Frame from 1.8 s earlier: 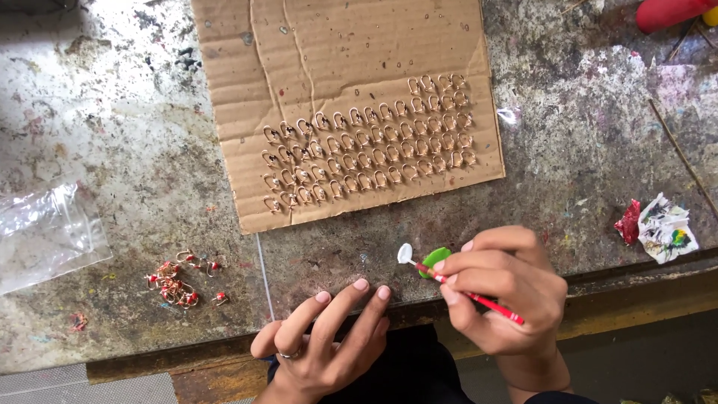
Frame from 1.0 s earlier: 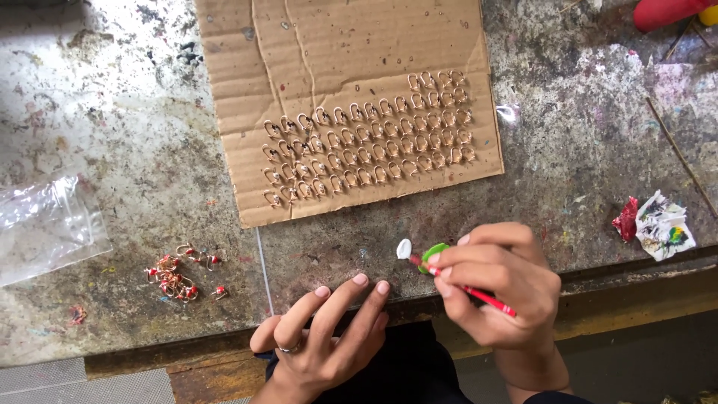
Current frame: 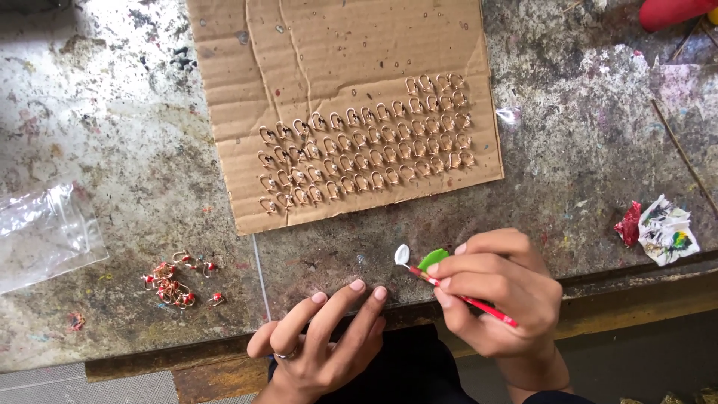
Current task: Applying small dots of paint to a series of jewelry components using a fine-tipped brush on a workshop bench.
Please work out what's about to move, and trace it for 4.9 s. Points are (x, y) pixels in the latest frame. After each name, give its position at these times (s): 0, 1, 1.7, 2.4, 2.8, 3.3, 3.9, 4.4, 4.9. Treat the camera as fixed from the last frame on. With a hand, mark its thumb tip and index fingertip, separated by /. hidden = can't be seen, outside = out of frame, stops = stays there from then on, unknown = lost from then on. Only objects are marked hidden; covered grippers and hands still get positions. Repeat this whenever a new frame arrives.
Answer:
red fine-tipped brush: (461, 296) (464, 294) (472, 290) (470, 284) (469, 295) (470, 296) (465, 292) stops
right hand: (439, 278)/(443, 285) (443, 283)/(446, 283) (452, 273)/(458, 281) (449, 267)/(453, 274) (449, 281)/(452, 284) (450, 282)/(453, 285) (443, 280)/(449, 281) stops

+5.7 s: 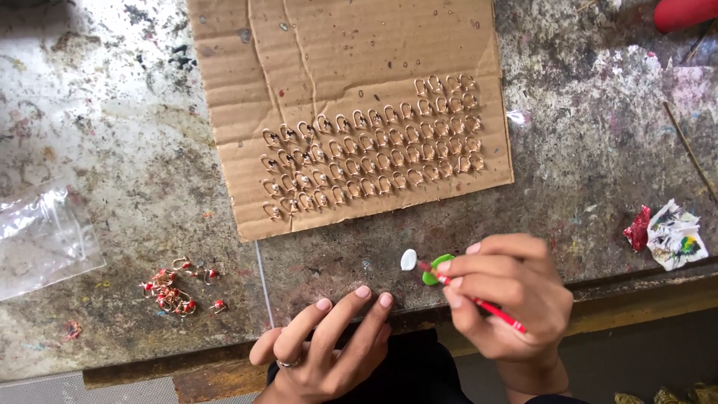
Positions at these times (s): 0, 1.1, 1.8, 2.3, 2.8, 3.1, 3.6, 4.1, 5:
right hand: (448, 281)/(455, 283) (448, 294)/(452, 297) (454, 288)/(460, 296) (452, 285)/(460, 297) (449, 293)/(454, 294) (453, 291)/(459, 295) (456, 289)/(460, 296) (459, 284)/(465, 294) (449, 290)/(454, 289)

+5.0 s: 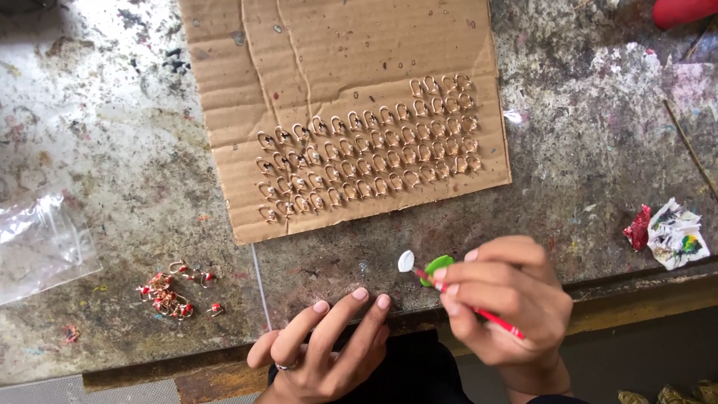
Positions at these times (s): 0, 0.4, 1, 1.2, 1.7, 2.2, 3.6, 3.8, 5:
red fine-tipped brush: (468, 303) (474, 308) (468, 300) (466, 301) (471, 297) (471, 304) (616, 305) (668, 283) (667, 290)
left hand: (385, 330)/(385, 302) (386, 331)/(386, 302) (385, 329)/(385, 302) (384, 329)/(384, 302) (385, 331)/(385, 304) (385, 332)/(385, 303) (385, 338)/(387, 304) (370, 328)/(375, 301) (370, 353)/(375, 328)
right hand: (445, 292)/(450, 291) (455, 295)/(459, 299) (444, 285)/(449, 286) (440, 287)/(450, 289) (451, 283)/(454, 286) (448, 286)/(456, 296) (674, 387)/(629, 332) (664, 294)/(662, 289) (685, 296)/(694, 268)

